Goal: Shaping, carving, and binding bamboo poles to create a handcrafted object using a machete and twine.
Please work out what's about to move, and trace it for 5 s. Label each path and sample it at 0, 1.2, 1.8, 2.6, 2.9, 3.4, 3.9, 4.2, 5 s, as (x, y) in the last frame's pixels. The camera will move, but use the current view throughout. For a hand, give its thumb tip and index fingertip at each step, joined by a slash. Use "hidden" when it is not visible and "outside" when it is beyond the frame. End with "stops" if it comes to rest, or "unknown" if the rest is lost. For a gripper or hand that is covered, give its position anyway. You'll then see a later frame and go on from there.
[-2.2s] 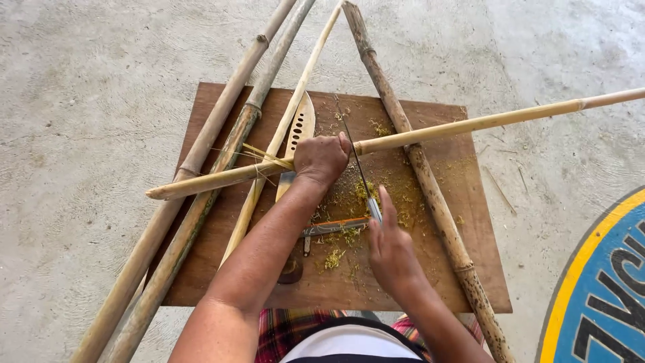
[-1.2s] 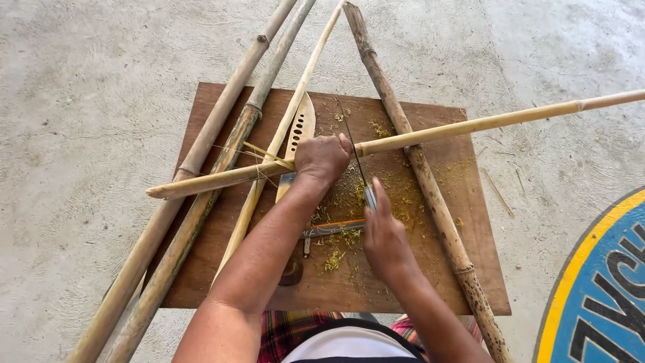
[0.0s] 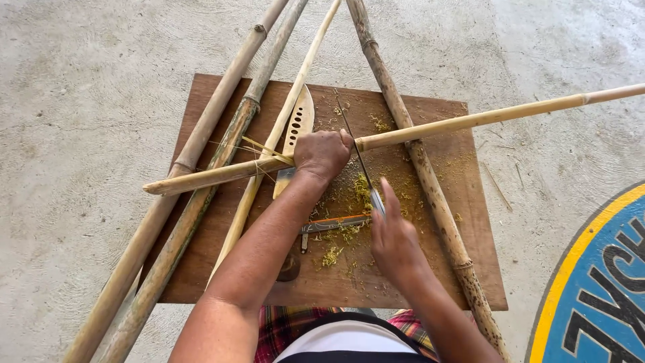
small hand saw with grey handle: (368, 177) (353, 146) (358, 151) (356, 145) (374, 180) (374, 184) (373, 187) (365, 163) (361, 158)
right hand: (377, 214)/(387, 181) (360, 175)/(363, 148) (365, 188)/(372, 166) (366, 179)/(372, 156) (390, 221)/(395, 196) (391, 228)/(395, 201) (389, 230)/(394, 202) (377, 201)/(382, 173) (372, 191)/(374, 166)

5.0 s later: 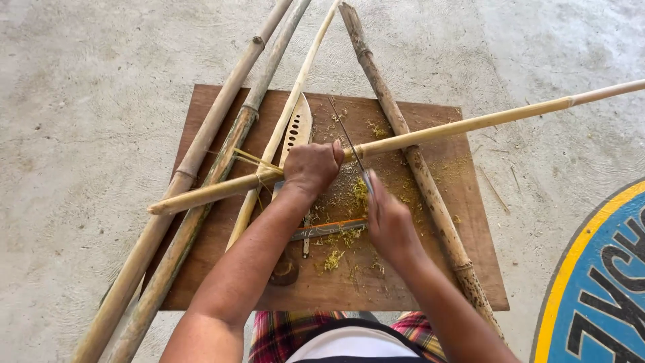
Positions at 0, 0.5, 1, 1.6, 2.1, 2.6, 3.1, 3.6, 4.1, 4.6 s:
small hand saw with grey handle: (359, 161) (361, 158) (357, 150) (381, 162) (384, 170) (372, 190) (357, 192) (403, 173) (382, 183) (369, 188)
left hand: (339, 140)/(322, 168) (342, 140)/(323, 166) (342, 143)/(322, 165) (336, 136)/(317, 163) (337, 137)/(323, 127) (334, 139)/(338, 104) (336, 142)/(347, 114) (334, 141)/(333, 107) (333, 142)/(331, 102) (333, 142)/(338, 105)
right hand: (369, 194)/(371, 170) (371, 190)/(373, 168) (368, 186)/(373, 165) (395, 212)/(399, 180) (394, 219)/(402, 184) (395, 229)/(391, 205) (383, 235)/(374, 208) (419, 219)/(423, 192) (399, 230)/(402, 199) (388, 234)/(386, 205)

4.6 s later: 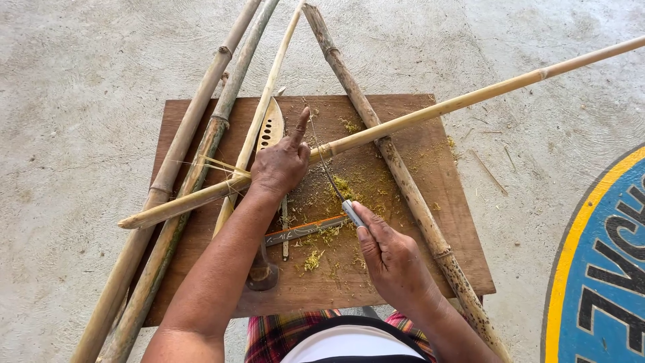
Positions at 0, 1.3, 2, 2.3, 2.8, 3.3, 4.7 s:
small hand saw with grey handle: (336, 188) (347, 192) (344, 202) (346, 200) (353, 189) (346, 186) (343, 196)
left hand: (305, 146)/(304, 109) (322, 146)/(305, 161) (321, 144)/(307, 159) stops
right hand: (359, 231)/(356, 203) (363, 234)/(366, 204) (358, 245)/(361, 212) (359, 243)/(361, 209) (367, 243)/(373, 203) (353, 232)/(364, 197) (357, 236)/(361, 207)

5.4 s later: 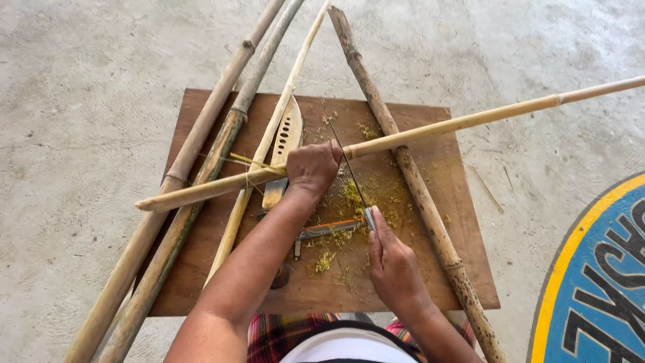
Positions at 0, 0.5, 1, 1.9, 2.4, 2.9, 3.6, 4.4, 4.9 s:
small hand saw with grey handle: (361, 195) (358, 191) (355, 176) (351, 172) (353, 188) (333, 146) (346, 168) (355, 180) (355, 187)
right hand: (370, 230)/(375, 201) (366, 225)/(371, 196) (365, 211)/(370, 185) (361, 203)/(365, 178) (362, 220)/(366, 191) (344, 168)/(347, 148) (352, 196)/(355, 170) (364, 210)/(368, 185) (369, 220)/(373, 195)

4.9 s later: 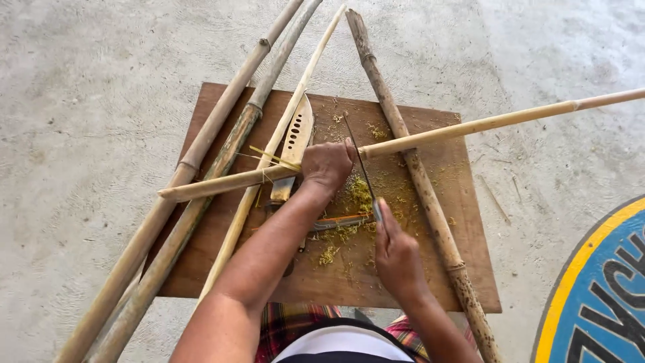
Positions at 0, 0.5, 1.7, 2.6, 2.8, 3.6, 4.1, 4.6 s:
small hand saw with grey handle: (369, 187) (375, 203) (360, 169) (360, 167) (361, 166) (362, 168) (364, 165) (368, 167)
right hand: (382, 220)/(386, 195) (380, 240)/(386, 212) (360, 202)/(371, 174) (360, 201)/(373, 176) (360, 202)/(373, 176) (360, 204)/(373, 177) (372, 198)/(378, 177) (376, 201)/(383, 178)

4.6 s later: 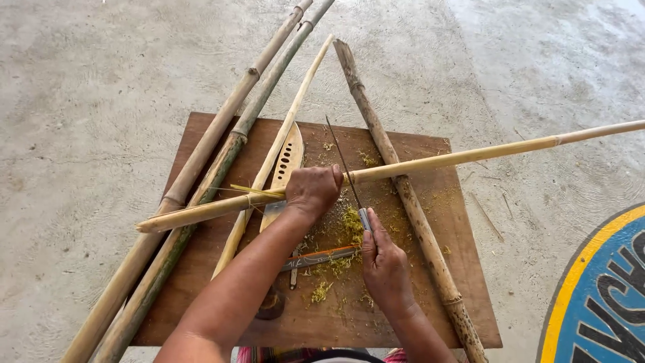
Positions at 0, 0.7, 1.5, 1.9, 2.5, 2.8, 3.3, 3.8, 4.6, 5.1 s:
small hand saw with grey handle: (357, 197) (364, 219) (342, 174) (352, 185) (347, 176) (360, 207) (359, 210) (357, 205) (347, 181) (357, 210)
left hand: (337, 165)/(326, 193) (341, 168)/(327, 190) (337, 166)/(325, 183) (339, 163)/(329, 179) (339, 164)/(329, 182) (339, 163)/(329, 179) (339, 164)/(329, 181) (338, 160)/(325, 181) (334, 157)/(326, 177) (337, 157)/(325, 183)
right hand: (367, 233)/(372, 208) (375, 256)/(381, 227) (352, 201)/(356, 184) (359, 217)/(364, 195) (356, 201)/(360, 180) (366, 240)/(371, 216) (368, 245)/(372, 220) (361, 237)/(370, 208) (355, 205)/(362, 181) (366, 249)/(372, 220)

